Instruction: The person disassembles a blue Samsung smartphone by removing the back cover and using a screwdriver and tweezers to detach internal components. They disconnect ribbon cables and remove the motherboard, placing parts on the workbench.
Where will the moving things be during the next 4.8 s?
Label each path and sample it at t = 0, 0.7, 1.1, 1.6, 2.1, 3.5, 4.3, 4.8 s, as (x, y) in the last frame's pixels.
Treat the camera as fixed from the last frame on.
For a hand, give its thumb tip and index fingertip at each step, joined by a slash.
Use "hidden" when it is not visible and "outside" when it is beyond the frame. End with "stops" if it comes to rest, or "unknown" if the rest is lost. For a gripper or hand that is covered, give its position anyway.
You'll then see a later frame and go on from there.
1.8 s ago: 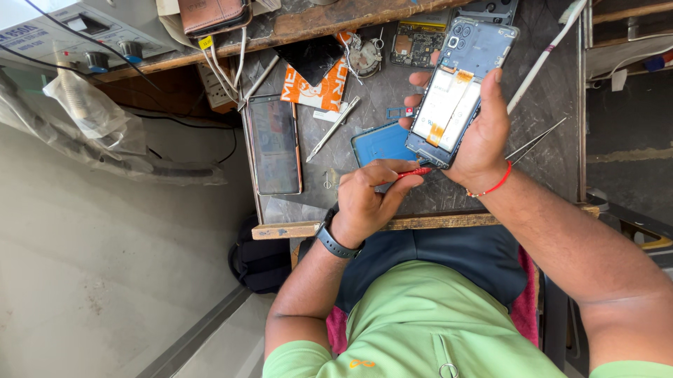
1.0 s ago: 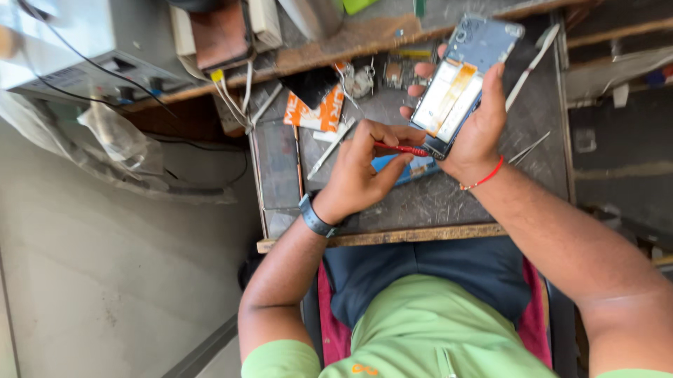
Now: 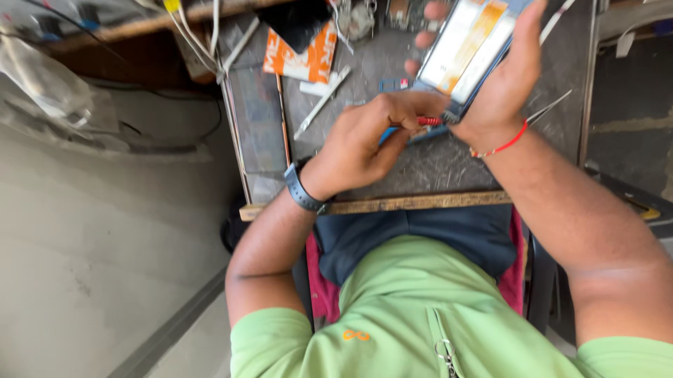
opened Samsung smartphone: (473, 44) (465, 61) (466, 54) (461, 53) (467, 54) (466, 48) (472, 47) (474, 49)
small red screwdriver: (414, 121) (411, 119) (405, 118) (418, 120) (423, 120) (376, 107) (395, 115) (395, 121)
left hand: (413, 127)/(402, 123) (428, 133)/(407, 113) (425, 121)/(389, 112) (439, 126)/(407, 117) (430, 135)/(409, 123) (403, 102)/(371, 89) (423, 120)/(394, 101) (424, 118)/(395, 110)
right hand: (546, 9)/(460, 8) (528, 30)/(454, 34) (532, 17)/(457, 19) (529, 24)/(451, 21) (532, 19)/(451, 14) (535, 20)/(459, 8) (547, 17)/(461, 11) (546, 20)/(461, 15)

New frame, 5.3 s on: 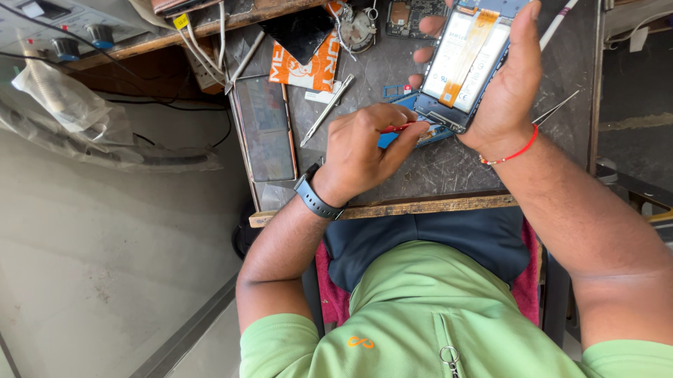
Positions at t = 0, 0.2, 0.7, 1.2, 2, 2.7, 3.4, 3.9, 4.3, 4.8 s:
small red screwdriver: (394, 128) (393, 128) (407, 135) (408, 135) (385, 110) (387, 112) (385, 114) (383, 116) (380, 117) (402, 119)
left hand: (425, 126)/(396, 117) (423, 123)/(390, 116) (436, 140)/(405, 126) (434, 140)/(400, 125) (405, 105)/(382, 96) (407, 106)/(384, 99) (406, 107)/(383, 100) (407, 106)/(384, 103) (400, 105)/(379, 101) (409, 115)/(409, 102)

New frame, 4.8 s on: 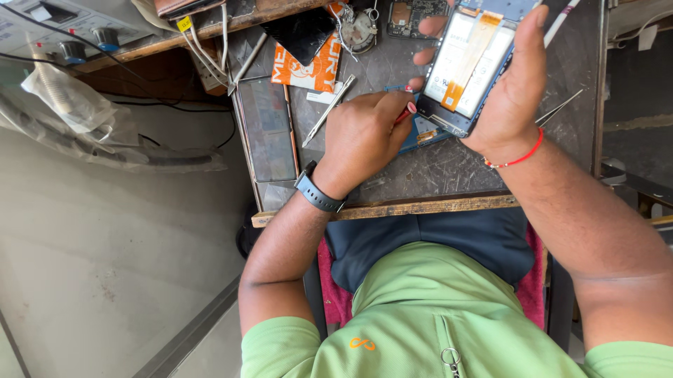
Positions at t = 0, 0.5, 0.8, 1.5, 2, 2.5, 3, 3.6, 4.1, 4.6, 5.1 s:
opened Samsung smartphone: (474, 58) (463, 64) (464, 64) (471, 62) (486, 49) (484, 50) (485, 51) (502, 38) (499, 44) (502, 46) (510, 43)
small red screwdriver: (401, 118) (410, 122) (412, 127) (406, 118) (351, 94) (345, 106) (337, 123) stops
flat metal pry tool: (329, 110) (329, 110) (329, 110) (329, 110) hidden hidden hidden (389, 170) (365, 184) (377, 184) (413, 174)
small black plastic cover plate: (444, 119) (441, 124) (441, 125) (444, 119) (447, 111) (445, 111) (444, 113) (434, 106) (424, 109) (422, 112) (378, 91)
left hand: (409, 115)/(409, 102) (411, 122)/(411, 103) (414, 125)/(414, 97) (418, 116)/(407, 106) (372, 90)/(362, 88) (358, 97)/(349, 85) (332, 94)/(326, 89) (363, 180)/(342, 177) (370, 178)/(361, 182) (387, 171)/(375, 179) (418, 184)/(429, 172)
right hand: (553, 26)/(463, 20) (532, 38)/(442, 20) (531, 35)/(444, 23) (544, 35)/(456, 15) (576, 21)/(480, 18) (573, 25)/(477, 23) (577, 26)/(477, 20) (572, 13)/outside (543, 35)/(498, 11) (526, 51)/(504, 14) (529, 42)/(514, 16)

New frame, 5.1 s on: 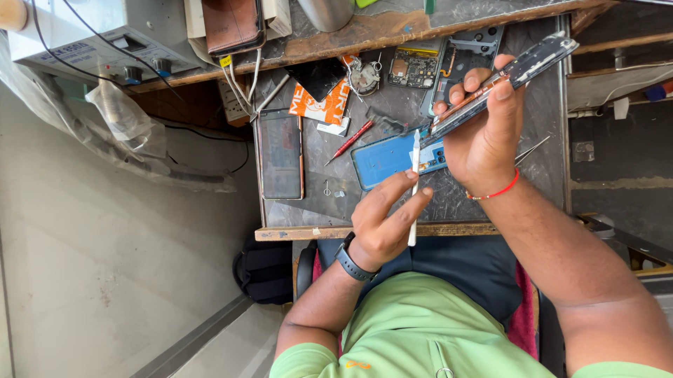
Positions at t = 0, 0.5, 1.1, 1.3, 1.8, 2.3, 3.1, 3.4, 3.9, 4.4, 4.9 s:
opened Samsung smartphone: (494, 89) (488, 100) (486, 105) (486, 109) (485, 112) (485, 113) (490, 113) (491, 113) (491, 111) (488, 110) (479, 113)
flat metal pry tool: (414, 189) (338, 180) (349, 130) (357, 134) (411, 183) (419, 189) (430, 198) (427, 197) (421, 197) (413, 195) (426, 197)
small black plastic cover plate: (387, 121) (367, 126) stops
left hand: (418, 199)/(427, 188) (338, 177)/(344, 168) (352, 130)/(364, 130) (363, 137)/(365, 131) (408, 194)/(411, 179) (418, 202)/(423, 188) (427, 212)/(434, 199) (428, 213)/(430, 198) (424, 209)/(427, 194) (414, 204)/(417, 191) (420, 206)/(433, 197)
right hand: (508, 89)/(497, 70) (548, 87)/(462, 63) (548, 71)/(466, 71) (554, 72)/(469, 71) (558, 74)/(463, 83) (562, 77)/(462, 82) (564, 81)/(466, 81) (567, 78)/(468, 79) (569, 77)/(469, 76) (561, 74)/(464, 77) (543, 74)/(454, 82)

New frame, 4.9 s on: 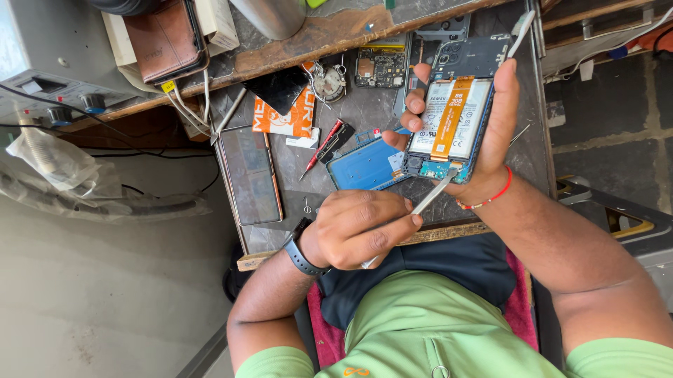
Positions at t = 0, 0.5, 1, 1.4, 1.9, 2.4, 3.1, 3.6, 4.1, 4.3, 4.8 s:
opened Samsung smartphone: (456, 111) (461, 109) (465, 119) (476, 123) (473, 126) (469, 123) stops
flat metal pry tool: (411, 217) (415, 215) (403, 218) (389, 212) (382, 206) (383, 208) (387, 215) (395, 219) (396, 216) (371, 213) (382, 211)
left hand: (406, 226)/(418, 218) (414, 227)/(421, 217) (403, 227)/(407, 216) (385, 217)/(394, 208) (376, 209)/(386, 203) (379, 213)/(387, 207) (393, 221)/(396, 214) (398, 226)/(401, 216) (396, 226)/(401, 215) (369, 215)/(378, 207) (381, 217)/(387, 208)
right hand: (520, 64)/(426, 80) (533, 64)/(433, 75) (545, 69)/(423, 78) (566, 91)/(431, 82) (557, 99)/(422, 92) (548, 95)/(420, 91) (549, 88)/(425, 86) (545, 92)/(422, 87) (547, 85)/(425, 85) stops

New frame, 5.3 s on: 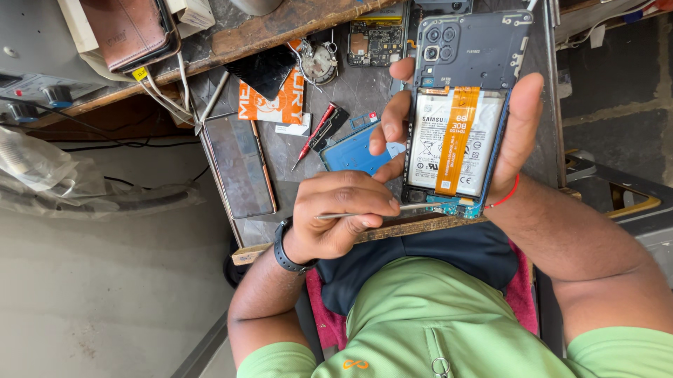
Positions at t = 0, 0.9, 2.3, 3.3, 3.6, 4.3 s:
opened Samsung smartphone: (465, 118) (455, 122) (437, 125) (434, 128) (453, 124) (468, 114)
flat metal pry tool: (380, 210) (378, 204) (375, 200) (381, 202) (356, 214) (366, 224)
left hand: (383, 217)/(388, 208) (375, 208)/(382, 203) (370, 202)/(382, 200) (374, 206)/(385, 202) (358, 223)/(360, 209) (373, 234)/(372, 227)
right hand: (557, 71)/(405, 84) (534, 90)/(393, 82) (510, 62)/(369, 90) (500, 82)/(373, 100) (531, 72)/(397, 97) (562, 61)/(415, 84)

